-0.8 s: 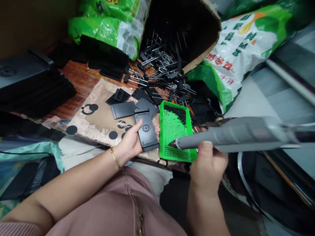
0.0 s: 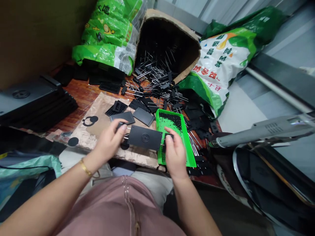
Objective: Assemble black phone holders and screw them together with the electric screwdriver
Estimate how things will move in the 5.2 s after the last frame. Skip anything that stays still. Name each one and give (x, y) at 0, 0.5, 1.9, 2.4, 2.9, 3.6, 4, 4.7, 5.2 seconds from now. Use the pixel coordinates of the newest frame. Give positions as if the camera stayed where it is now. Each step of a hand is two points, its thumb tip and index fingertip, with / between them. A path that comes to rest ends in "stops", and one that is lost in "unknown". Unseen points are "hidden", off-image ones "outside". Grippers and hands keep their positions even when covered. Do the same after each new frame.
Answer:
assembled black phone holder: (145, 138) (145, 141) (23, 91) (23, 88) (13, 90) stops
black clamp with two metal rods: hidden hidden hidden hidden hidden hidden hidden (129, 89) (135, 87)
right hand: (168, 138)/(165, 129) (163, 137)/(160, 129) (143, 138)/(140, 129) unknown

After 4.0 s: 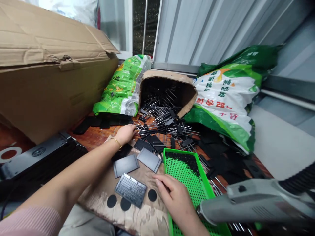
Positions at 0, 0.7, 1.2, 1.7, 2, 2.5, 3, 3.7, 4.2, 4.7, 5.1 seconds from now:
grooved black base plate: (131, 190) (131, 190) (131, 190) (136, 193) (129, 188) (112, 201) (113, 208) (113, 207) (118, 215) (116, 222) (116, 223)
black clamp with two metal rods: hidden (135, 130) (137, 132) (174, 177) (170, 212) (164, 184) (130, 204) (140, 199) (131, 186) (131, 189) (131, 193)
left hand: (137, 131)/(138, 129) (131, 119)/(132, 121) (130, 130)/(134, 134) (140, 200)/(144, 184) (128, 200)/(129, 181) (122, 198)/(122, 187) (122, 200)/(124, 189) (118, 196)/(125, 193) (121, 188)/(133, 201) (122, 191)/(133, 211) (126, 198)/(137, 218)
right hand: (158, 180)/(150, 177) (158, 180)/(151, 177) (161, 177)/(158, 166) (170, 181)/(169, 170) (175, 217)/(168, 209) (165, 188)/(167, 167) (131, 205)/(130, 195) (141, 199)/(138, 190) (133, 186)/(128, 186) (131, 193)/(129, 190) (132, 195)/(129, 192)

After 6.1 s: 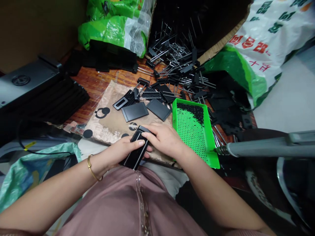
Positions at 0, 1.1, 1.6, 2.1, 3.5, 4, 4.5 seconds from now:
grooved black base plate: (135, 151) (136, 153) (137, 153) (136, 154) (122, 136) (117, 129) (124, 131)
black clamp with two metal rods: (142, 133) (143, 134) (144, 134) (143, 135) (113, 152) (113, 148) (120, 149)
left hand: (148, 142)/(149, 145) (154, 148)/(150, 148) (155, 147)/(151, 147) (150, 141)/(151, 149) (122, 119)/(138, 131) (114, 118)/(131, 125) (120, 117)/(138, 123)
right hand: (143, 133)/(137, 130) (146, 131)/(137, 125) (146, 132)/(137, 125) (146, 132)/(137, 125) (169, 88)/(172, 88) (151, 131)/(150, 132) (156, 129)/(158, 123)

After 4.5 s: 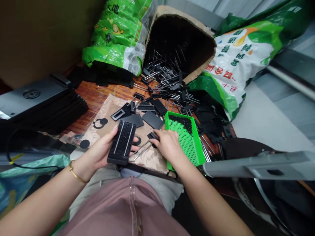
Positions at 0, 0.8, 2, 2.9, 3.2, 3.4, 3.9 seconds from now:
grooved black base plate: (123, 141) (132, 156) (132, 162) (129, 164) (129, 164) (131, 162) (133, 151)
black clamp with two metal rods: (118, 158) (124, 174) (126, 182) (121, 181) (120, 181) (122, 179) (118, 156)
black clamp with two metal rods: (151, 138) (145, 133) (141, 142) (138, 143) (139, 142) (142, 140) (149, 145)
left hand: (119, 128)/(135, 134) (132, 139)/(144, 146) (146, 151)/(146, 152) (147, 155)/(143, 154) (146, 153)/(143, 153) (146, 153)/(143, 153) (143, 150)/(149, 145)
right hand: (151, 139)/(153, 133) (147, 134)/(141, 127) (144, 142)/(138, 138) (139, 142)/(132, 137) (141, 140)/(132, 135) (146, 137)/(138, 131) (193, 116)/(189, 115)

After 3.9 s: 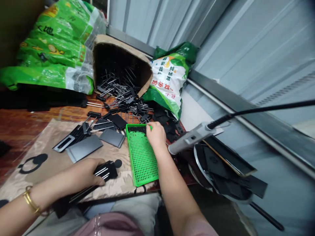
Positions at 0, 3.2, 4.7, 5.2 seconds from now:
black clamp with two metal rods: (110, 170) hidden (110, 179) (110, 179)
black cover plate with round logo: hidden hidden (157, 112) (114, 148)
right hand: (148, 126)/(146, 126) (288, 182)/(294, 169) (160, 113)/(162, 114) (122, 145)/(121, 143)

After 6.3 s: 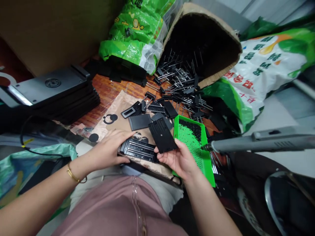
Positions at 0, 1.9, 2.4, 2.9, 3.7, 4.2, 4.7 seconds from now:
grooved black base plate: (139, 150) (160, 156) (160, 156) (160, 156) (160, 156) hidden hidden
black clamp with two metal rods: (124, 148) (135, 144) (135, 144) (135, 144) hidden hidden hidden
black clamp with two metal rods: (154, 155) (161, 153) (161, 153) (161, 153) (161, 153) hidden hidden
black cover plate with round logo: (162, 136) (170, 139) (170, 139) (170, 139) (170, 139) hidden hidden
white woven sack: hidden hidden hidden (185, 189) outside outside outside
left hand: (130, 159)/(137, 133) (172, 190)/(184, 191) (159, 190)/(168, 191) (172, 205)/(175, 208) unknown

